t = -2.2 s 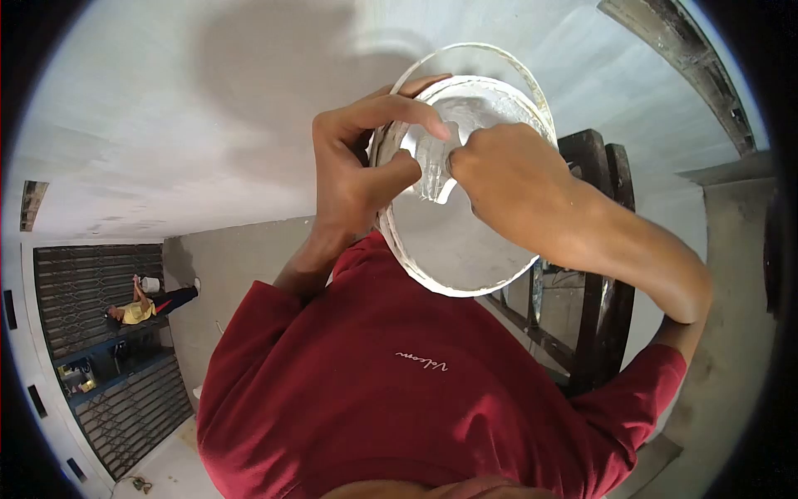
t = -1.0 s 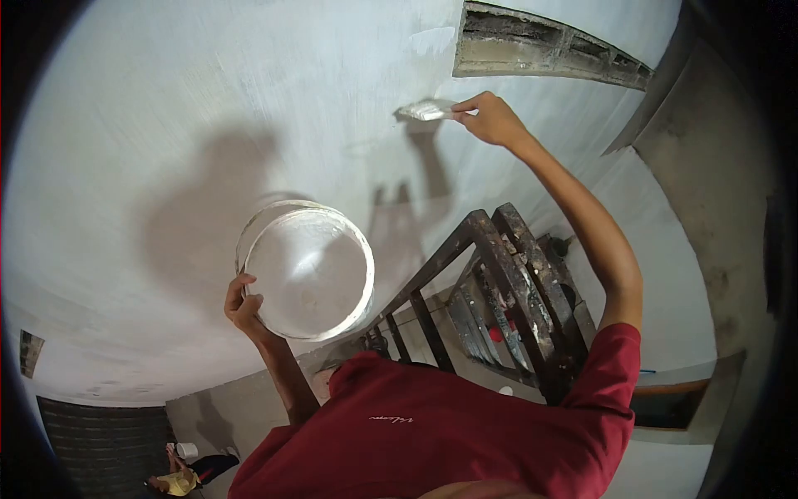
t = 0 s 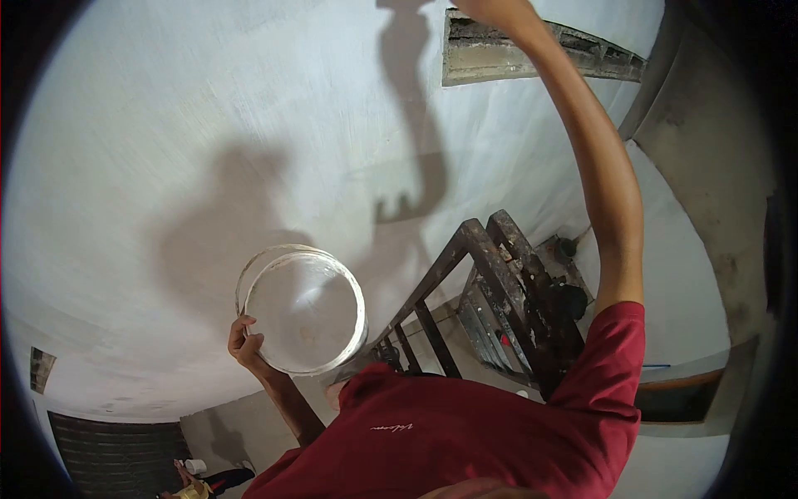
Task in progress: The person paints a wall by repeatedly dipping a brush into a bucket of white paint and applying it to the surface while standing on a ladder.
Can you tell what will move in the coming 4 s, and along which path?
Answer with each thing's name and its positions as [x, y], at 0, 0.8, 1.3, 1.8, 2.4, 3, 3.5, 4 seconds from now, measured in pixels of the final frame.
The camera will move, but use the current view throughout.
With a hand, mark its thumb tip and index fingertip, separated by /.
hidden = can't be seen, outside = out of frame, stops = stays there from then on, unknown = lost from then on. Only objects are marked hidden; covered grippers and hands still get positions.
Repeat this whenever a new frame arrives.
white paint bucket: [305, 313] [305, 330] [302, 333] [305, 336] [306, 338] [319, 342] [321, 337] [337, 325]
wide paintbrush: hidden hidden [430, 72] [411, 104] [389, 52] [380, 198] [330, 204] [347, 345]
left hand: [257, 339]/[253, 318] [259, 359]/[253, 338] [257, 363]/[251, 343] [258, 366]/[252, 346] [263, 370]/[256, 350] [270, 372]/[267, 353] [274, 362]/[269, 341] [271, 349]/[268, 324]
right hand: outside outside [459, 69]/[459, 65] [431, 123]/[430, 122] [411, 81]/[406, 76] [406, 190]/[407, 187] [373, 205]/[361, 191] [378, 327]/[362, 318]

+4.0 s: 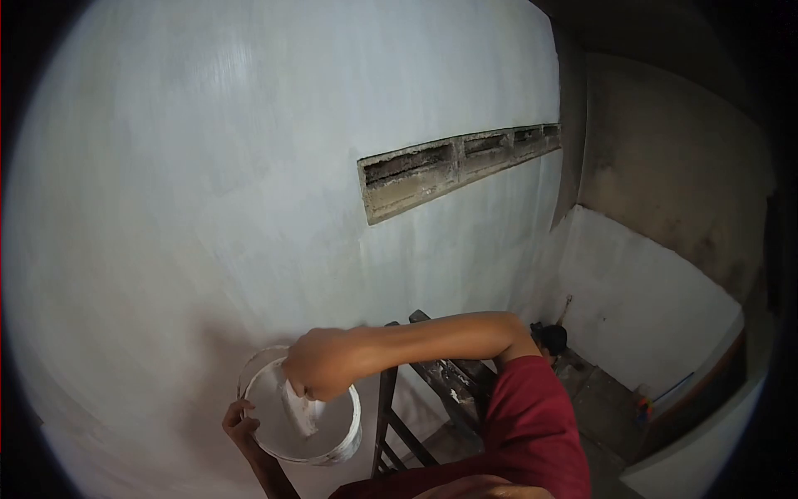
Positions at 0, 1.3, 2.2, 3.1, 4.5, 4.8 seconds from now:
white paint bucket: [303, 409] [280, 384] [270, 382] [268, 395] stops
wide paintbrush: [302, 405] [279, 367] [352, 254] [346, 200] [343, 278] [339, 273]
left hand: [252, 425]/[250, 407] [239, 402]/[237, 387] [233, 399]/[231, 387] [230, 411]/[227, 398] stops
right hand: [320, 391]/[311, 388] [312, 361]/[297, 356] [374, 249]/[370, 244] [365, 196]/[365, 192] [355, 265]/[358, 265] [326, 187]/[324, 184]

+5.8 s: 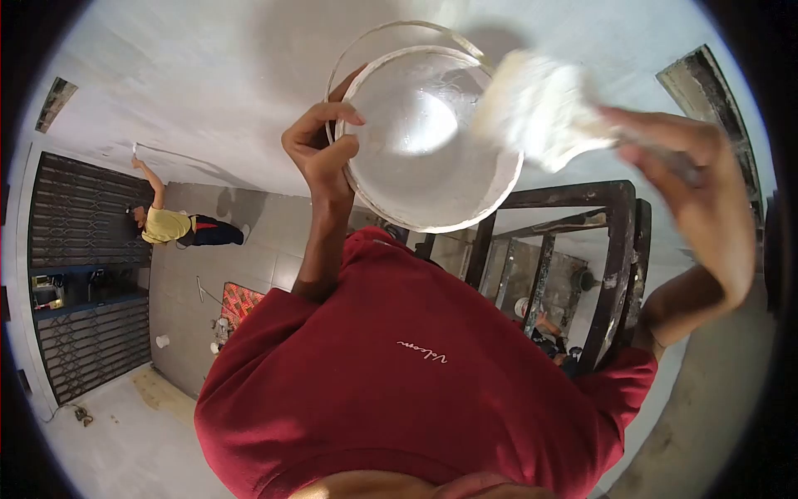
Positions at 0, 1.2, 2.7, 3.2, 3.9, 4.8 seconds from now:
white paint bucket: [430, 138] [453, 151] [369, 105] [376, 117] [358, 129] [350, 130]
wide paintbrush: [555, 116] [470, 153] [600, 85] [637, 31] [667, 32] [701, 53]
left hand: [352, 145]/[357, 124] [380, 126]/[393, 109] [289, 104]/[291, 94] [296, 117]/[299, 103] [279, 131]/[281, 120] [272, 132]/[274, 138]
right hand: [619, 143]/[602, 105] [519, 161]/[506, 150] [621, 107]/[619, 98] [645, 68]/[642, 51] [677, 64]/[672, 59] [697, 87]/[696, 70]

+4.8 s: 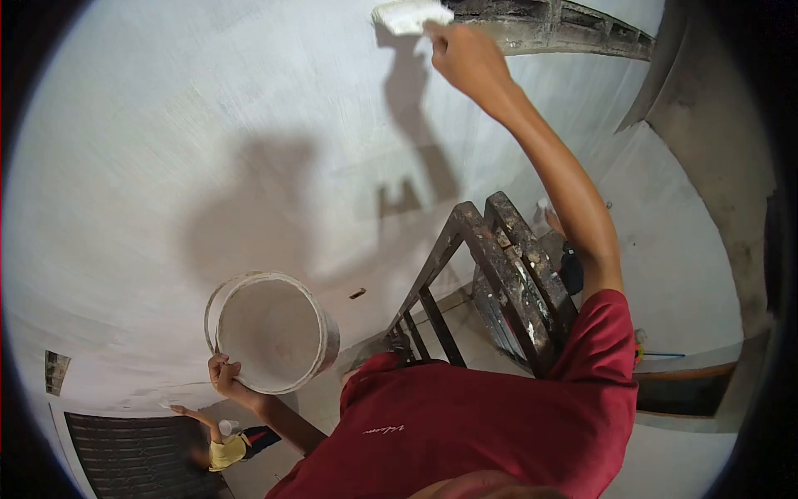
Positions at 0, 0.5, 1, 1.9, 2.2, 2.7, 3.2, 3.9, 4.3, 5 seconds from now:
white paint bucket: [274, 333] [278, 335] [272, 325] [279, 325] [275, 326] [273, 327] [281, 311] [279, 322] [280, 330] [286, 331]
wide paintbrush: [415, 17] [425, 176] [371, 31] [358, 39] [361, 72] [361, 90] [353, 117] [344, 152] [324, 94] [291, 314]
left hand: [230, 366]/[234, 368] [235, 366]/[238, 372] [231, 357]/[235, 359] [233, 356]/[228, 346] [236, 360]/[229, 351] [230, 354]/[227, 347] [234, 337]/[229, 327] [232, 350]/[225, 339] [231, 355]/[227, 344] [250, 339]/[249, 333]
right hand: [441, 50]/[430, 36] [439, 176]/[438, 173] [401, 48]/[397, 43] [389, 61]/[376, 51] [385, 92]/[375, 82] [392, 91]/[389, 86] outside [355, 178]/[357, 167] [343, 105]/[349, 104] [321, 314]/[317, 302]

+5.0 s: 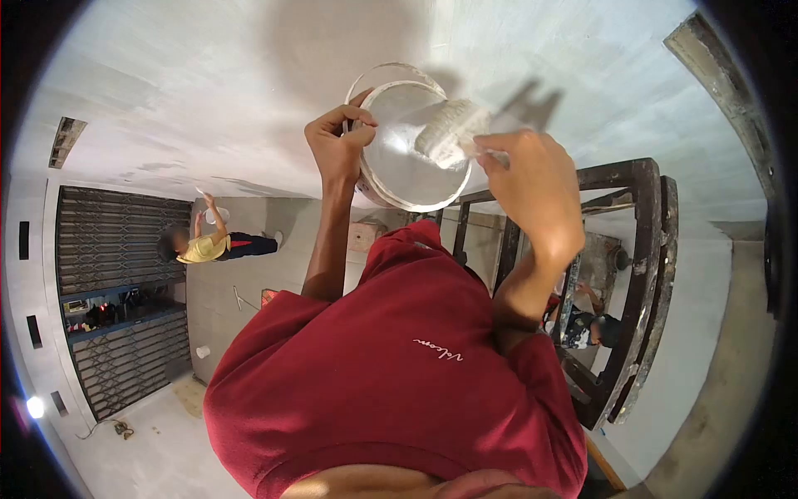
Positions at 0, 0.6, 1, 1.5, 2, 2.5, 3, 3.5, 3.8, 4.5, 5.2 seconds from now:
white paint bucket: [415, 147] [436, 154] [420, 134] [410, 119] [420, 122] [409, 128] [396, 135] [388, 139] [397, 136] [414, 137] [428, 145]
wide paintbrush: [454, 135] [420, 161] [467, 124] [596, 19] outside [560, 63] [661, 16] [576, 42] hidden [529, 91] [413, 142]
left hand: [365, 132]/[369, 127] [384, 137]/[392, 126] [360, 118]/[364, 109] [351, 112]/[353, 104] [359, 111]/[363, 101] [350, 118]/[353, 107] [334, 131]/[337, 120] [327, 132]/[330, 122] [333, 129]/[336, 117] [354, 124]/[359, 112] [370, 133]/[374, 127]
right hand: [492, 157]/[490, 142] [443, 158]/[440, 153] [504, 158]/[497, 138] [588, 54]/[595, 46] [646, 20]/[646, 14] [563, 81]/[562, 79] [651, 40]/[653, 34] [590, 57]/[589, 58] outside [566, 139]/[563, 117] [436, 149]/[429, 137]

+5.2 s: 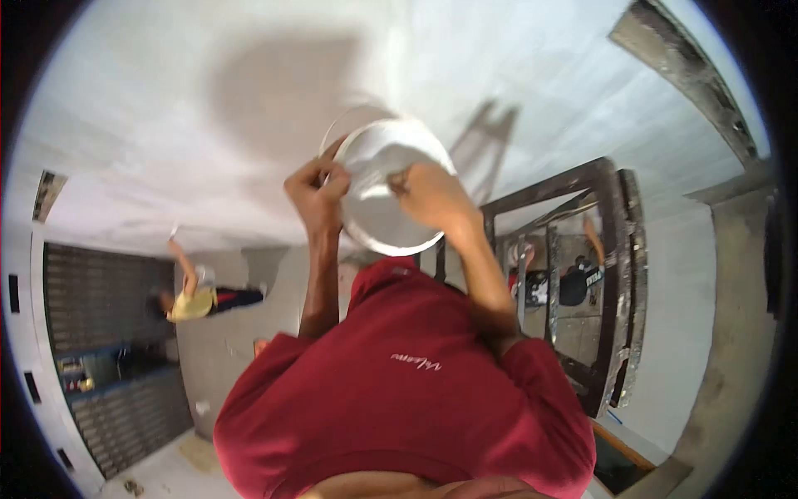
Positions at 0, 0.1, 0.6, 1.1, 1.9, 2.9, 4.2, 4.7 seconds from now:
white paint bucket: [393, 187] [384, 180] [364, 167] [373, 172] [372, 172] [375, 175] [363, 182] [371, 181]
wide paintbrush: [379, 186] [381, 170] outside outside [505, 8] outside [485, 106] outside
left hand: [339, 183]/[342, 177] [330, 176]/[332, 171] [309, 174]/[311, 165] [319, 174]/[321, 163] [314, 179]/[317, 168] [318, 178]/[320, 166] [304, 188]/[304, 177] [309, 186]/[309, 173]
right hand: [401, 189]/[394, 179] [416, 184]/[409, 170] [512, 36]/[515, 26] outside [527, 22]/[528, 25] outside [493, 117]/[492, 116] outside

